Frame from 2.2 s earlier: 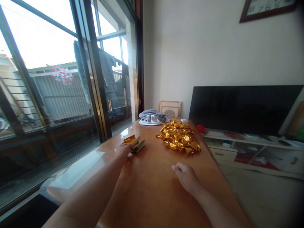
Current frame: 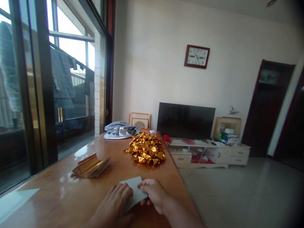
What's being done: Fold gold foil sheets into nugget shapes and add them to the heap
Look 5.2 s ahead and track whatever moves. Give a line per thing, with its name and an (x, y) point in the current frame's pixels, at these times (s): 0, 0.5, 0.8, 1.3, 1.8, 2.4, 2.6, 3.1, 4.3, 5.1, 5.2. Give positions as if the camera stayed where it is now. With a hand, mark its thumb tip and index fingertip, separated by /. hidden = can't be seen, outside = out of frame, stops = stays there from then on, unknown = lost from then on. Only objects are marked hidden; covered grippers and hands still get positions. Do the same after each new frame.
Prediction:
left hand: (127, 216)/(131, 202) (123, 213)/(128, 212) (124, 213)/(127, 214) (125, 214)/(127, 215) (125, 214)/(124, 217) (125, 211)/(122, 218) (124, 211)/(121, 217) (123, 206)/(120, 218) (125, 208)/(119, 215) (126, 207)/(137, 204) (128, 209)/(140, 209)
right hand: (141, 191)/(137, 189) (143, 191)/(142, 195) (149, 191)/(149, 195) (146, 213)/(143, 211) (145, 211)/(144, 212) (146, 204)/(148, 210) (145, 204)/(148, 210) (146, 203)/(149, 208) stops

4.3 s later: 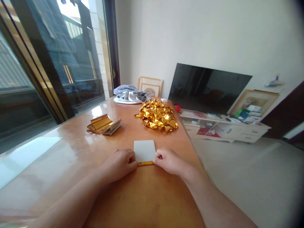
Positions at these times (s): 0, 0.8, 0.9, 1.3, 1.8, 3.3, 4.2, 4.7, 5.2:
left hand: (136, 162)/(131, 166) (137, 162)/(148, 161) (139, 163)/(150, 165) (141, 164)/(151, 166) (143, 166)/(151, 167) (135, 163)/(142, 166) (134, 163)/(141, 164) stops
right hand: (156, 161)/(158, 163) (155, 162)/(158, 163) (155, 162)/(158, 163) (159, 161)/(163, 162) (153, 168)/(155, 170) (154, 175)/(146, 166) (152, 181)/(138, 167) (150, 182)/(138, 171) (155, 175)/(147, 166)

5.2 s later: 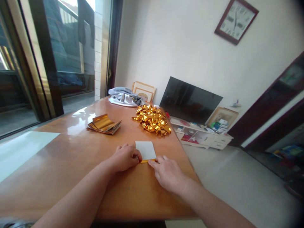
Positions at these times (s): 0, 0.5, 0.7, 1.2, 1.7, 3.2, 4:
gold foil sheet with white back: (146, 151) (147, 152) (147, 152) (146, 152) (146, 145) (145, 149) (144, 150)
left hand: (138, 160)/(141, 162) (137, 160)/(141, 162) (137, 161)/(141, 163) (136, 162)/(141, 161) (144, 149)/(140, 150) (139, 162)/(141, 164) (134, 157)/(135, 158)
right hand: (157, 170)/(149, 163) (165, 166)/(160, 165) (162, 160)/(159, 160) (159, 161)/(158, 162) (150, 155)/(150, 157) (150, 163)/(149, 165) (150, 158)/(150, 160)

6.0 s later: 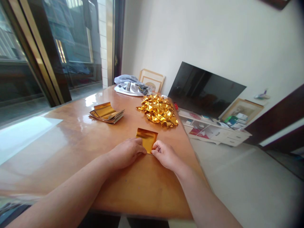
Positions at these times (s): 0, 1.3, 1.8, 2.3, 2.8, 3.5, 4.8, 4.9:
gold foil sheet with white back: (147, 141) (146, 139) (146, 141) (145, 141) (146, 140) (146, 141) (143, 133) (143, 132)
right hand: (153, 152)/(154, 151) (155, 158)/(150, 155) (152, 162)/(147, 152) (148, 161)/(139, 152) (148, 161)/(138, 153) (167, 163)/(159, 159) (149, 141)/(148, 140) (153, 138)/(150, 139)

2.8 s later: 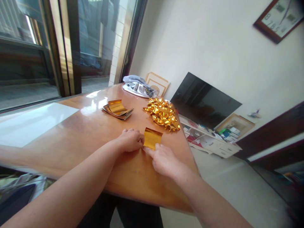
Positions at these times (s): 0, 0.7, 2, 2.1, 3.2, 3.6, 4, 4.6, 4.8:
gold foil sheet with white back: (152, 139) (152, 140) (152, 131) (153, 131) (153, 139) (154, 139) (155, 143) stops
left hand: (141, 144)/(142, 145) (139, 144)/(140, 145) (150, 133)/(149, 132) (150, 134)/(148, 133) (149, 145)/(148, 144) (145, 141)/(147, 142) (149, 145)/(147, 146) (146, 149)/(147, 151) (145, 149)/(147, 152)
right hand: (154, 157)/(144, 149) (170, 161)/(162, 157) (158, 139)/(155, 139) (161, 137)/(157, 138) (153, 150)/(153, 146) (160, 145)/(157, 145) (164, 146)/(159, 140) (158, 153)/(157, 154) (158, 153)/(157, 155)

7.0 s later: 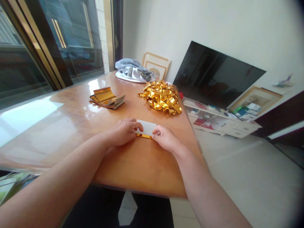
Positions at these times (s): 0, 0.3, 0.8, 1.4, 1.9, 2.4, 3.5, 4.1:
left hand: (133, 133)/(142, 133) (140, 136)/(147, 142) (141, 138)/(145, 144) (143, 139)/(150, 141) (144, 141)/(149, 142) (146, 143)/(146, 142) (142, 146)/(135, 141) (140, 143)/(135, 139)
right hand: (154, 138)/(153, 137) (154, 138)/(154, 136) (154, 136)/(154, 136) (157, 136)/(157, 136) (149, 145)/(150, 142) (151, 145)/(154, 142) (149, 144)/(154, 140) (152, 138)/(154, 136)

